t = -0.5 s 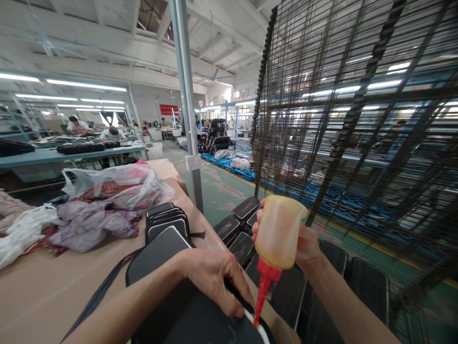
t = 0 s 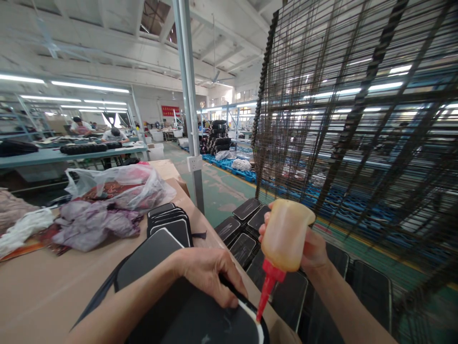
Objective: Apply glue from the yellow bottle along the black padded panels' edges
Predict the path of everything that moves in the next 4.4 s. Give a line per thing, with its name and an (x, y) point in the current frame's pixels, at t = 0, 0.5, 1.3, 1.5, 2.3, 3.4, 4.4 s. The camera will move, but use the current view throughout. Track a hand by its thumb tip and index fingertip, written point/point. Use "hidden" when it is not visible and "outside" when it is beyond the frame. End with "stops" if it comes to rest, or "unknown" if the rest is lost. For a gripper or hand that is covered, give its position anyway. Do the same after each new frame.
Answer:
black padded panel with white trim: (193, 323) (196, 314) (195, 304) (194, 303) (194, 307) (191, 300) (196, 288)
yellow glue bottle with red nozzle: (285, 237) (292, 238) (296, 236) (294, 238) (293, 246) stops
left hand: (237, 312)/(251, 318) (231, 291)/(246, 298) (222, 268)/(231, 276) (221, 264)/(226, 274) (220, 252)/(224, 259) (211, 237)/(214, 244) (202, 229)/(204, 233)
right hand: (304, 228)/(273, 206) (314, 231)/(290, 205) (315, 232)/(298, 208) (312, 235)/(301, 211) (313, 240)/(294, 220) (308, 242)/(297, 220) (302, 241)/(306, 223)

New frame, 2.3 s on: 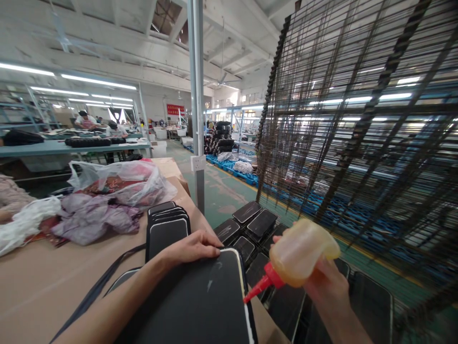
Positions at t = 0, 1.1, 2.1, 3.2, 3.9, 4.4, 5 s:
black padded panel with white trim: (192, 310) (189, 300) (192, 289) (194, 291) (192, 292) (195, 289) (198, 283)
yellow glue bottle with red nozzle: (299, 254) (299, 254) (298, 251) (290, 256) (282, 263) (279, 265) (278, 269)
left hand: (223, 255)/(226, 263) (214, 239)/(216, 246) (204, 230)/(206, 234) (203, 231)/(203, 234) (202, 229)/(201, 231) (203, 223)/(202, 225) (201, 220)/(201, 221)
right hand: (321, 250)/(301, 227) (316, 251)/(304, 228) (310, 250)/(314, 231) (301, 257)/(303, 237) (293, 263)/(292, 242) (288, 264)/(290, 240) (289, 269)/(288, 243)

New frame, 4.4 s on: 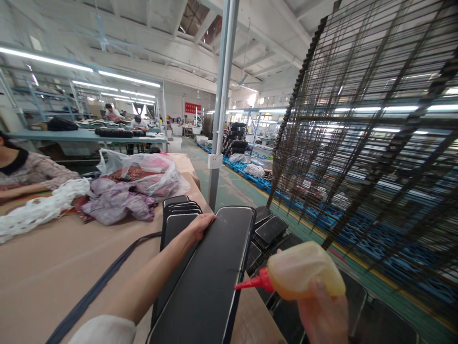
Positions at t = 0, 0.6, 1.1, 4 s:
black padded panel with white trim: (208, 281) (210, 275) (211, 270) (232, 242)
yellow glue bottle with red nozzle: (301, 271) (298, 275) (297, 279) (346, 283)
left hand: (218, 219)/(218, 221) (216, 215)/(217, 217) (217, 213)/(216, 215) (209, 208)/(212, 206)
right hand: (313, 272)/(313, 248) (312, 277)/(310, 251) (310, 281)/(306, 254) (370, 283)/(351, 271)

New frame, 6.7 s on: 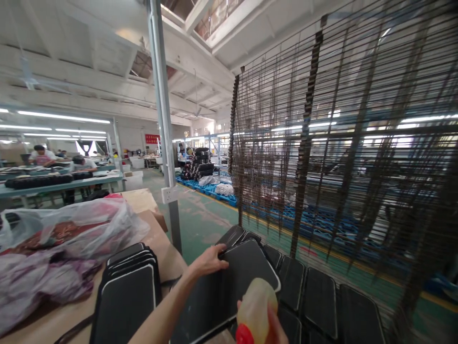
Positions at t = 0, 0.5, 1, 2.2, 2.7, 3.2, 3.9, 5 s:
black padded panel with white trim: (218, 291) (211, 300) (203, 333) outside outside outside outside (202, 326)
yellow glue bottle with red nozzle: (255, 311) (304, 306) (311, 262) (319, 285) (322, 291) (326, 301) (328, 309) (326, 302)
left hand: (226, 266)/(229, 247) (211, 275)/(223, 271) (206, 299)/(222, 299) (206, 298)/(223, 296) (203, 300)/(223, 294) (200, 301)/(222, 293) (194, 299)/(214, 290) (199, 294)/(213, 283)
right hand: (268, 300)/(249, 301) (319, 300)/(296, 293) (324, 259)/(320, 239) (337, 283)/(320, 256) (340, 291)/(318, 258) (346, 305)/(318, 264) (348, 313)/(334, 271) (334, 303)/(340, 286)

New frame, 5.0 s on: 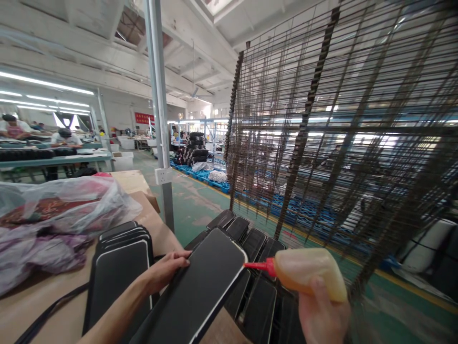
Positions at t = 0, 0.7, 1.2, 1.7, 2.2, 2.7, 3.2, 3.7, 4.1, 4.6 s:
black padded panel with white trim: (195, 291) (197, 292) (194, 295) (192, 297) (193, 298) (196, 297) (198, 292) (197, 287) (194, 280) (200, 290)
yellow glue bottle with red nozzle: (306, 271) (292, 268) (283, 271) (276, 274) (270, 278) (265, 284) (263, 289) (261, 295) (272, 283) (252, 246)
left hand: (192, 265)/(205, 257) (193, 265)/(201, 260) (192, 264)/(198, 259) (193, 261)/(196, 259) (194, 257)/(194, 255) (195, 253)/(195, 254) (196, 247)/(195, 248) (195, 244)/(193, 245) (190, 243)/(187, 243) (199, 254)/(198, 252)
right hand: (314, 272)/(320, 259) (299, 267)/(304, 260) (291, 270)/(294, 257) (282, 272)/(285, 257) (278, 276)/(280, 256) (272, 281)/(275, 261) (270, 287)/(271, 266) (268, 291)/(271, 270) (283, 277)/(274, 265) (260, 243)/(262, 237)

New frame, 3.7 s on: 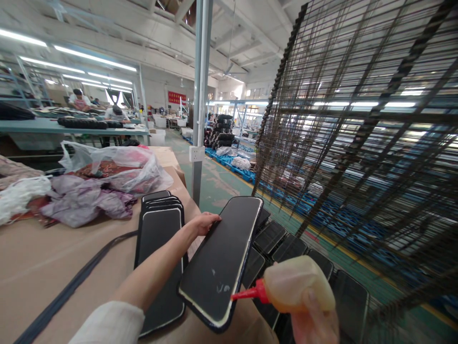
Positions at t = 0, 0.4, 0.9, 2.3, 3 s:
black padded panel with white trim: (224, 258) (220, 252) (227, 261) (235, 259) (272, 268)
yellow glue bottle with red nozzle: (296, 286) (308, 278) (289, 237) hidden (404, 327)
left hand: (224, 221)/(222, 221) (219, 219)/(216, 219) (228, 231)/(226, 229) (233, 235)/(239, 231) (265, 238)/(269, 232)
right hand: (306, 285)/(308, 265) (325, 276)/(309, 261) (301, 236)/(301, 231) unknown

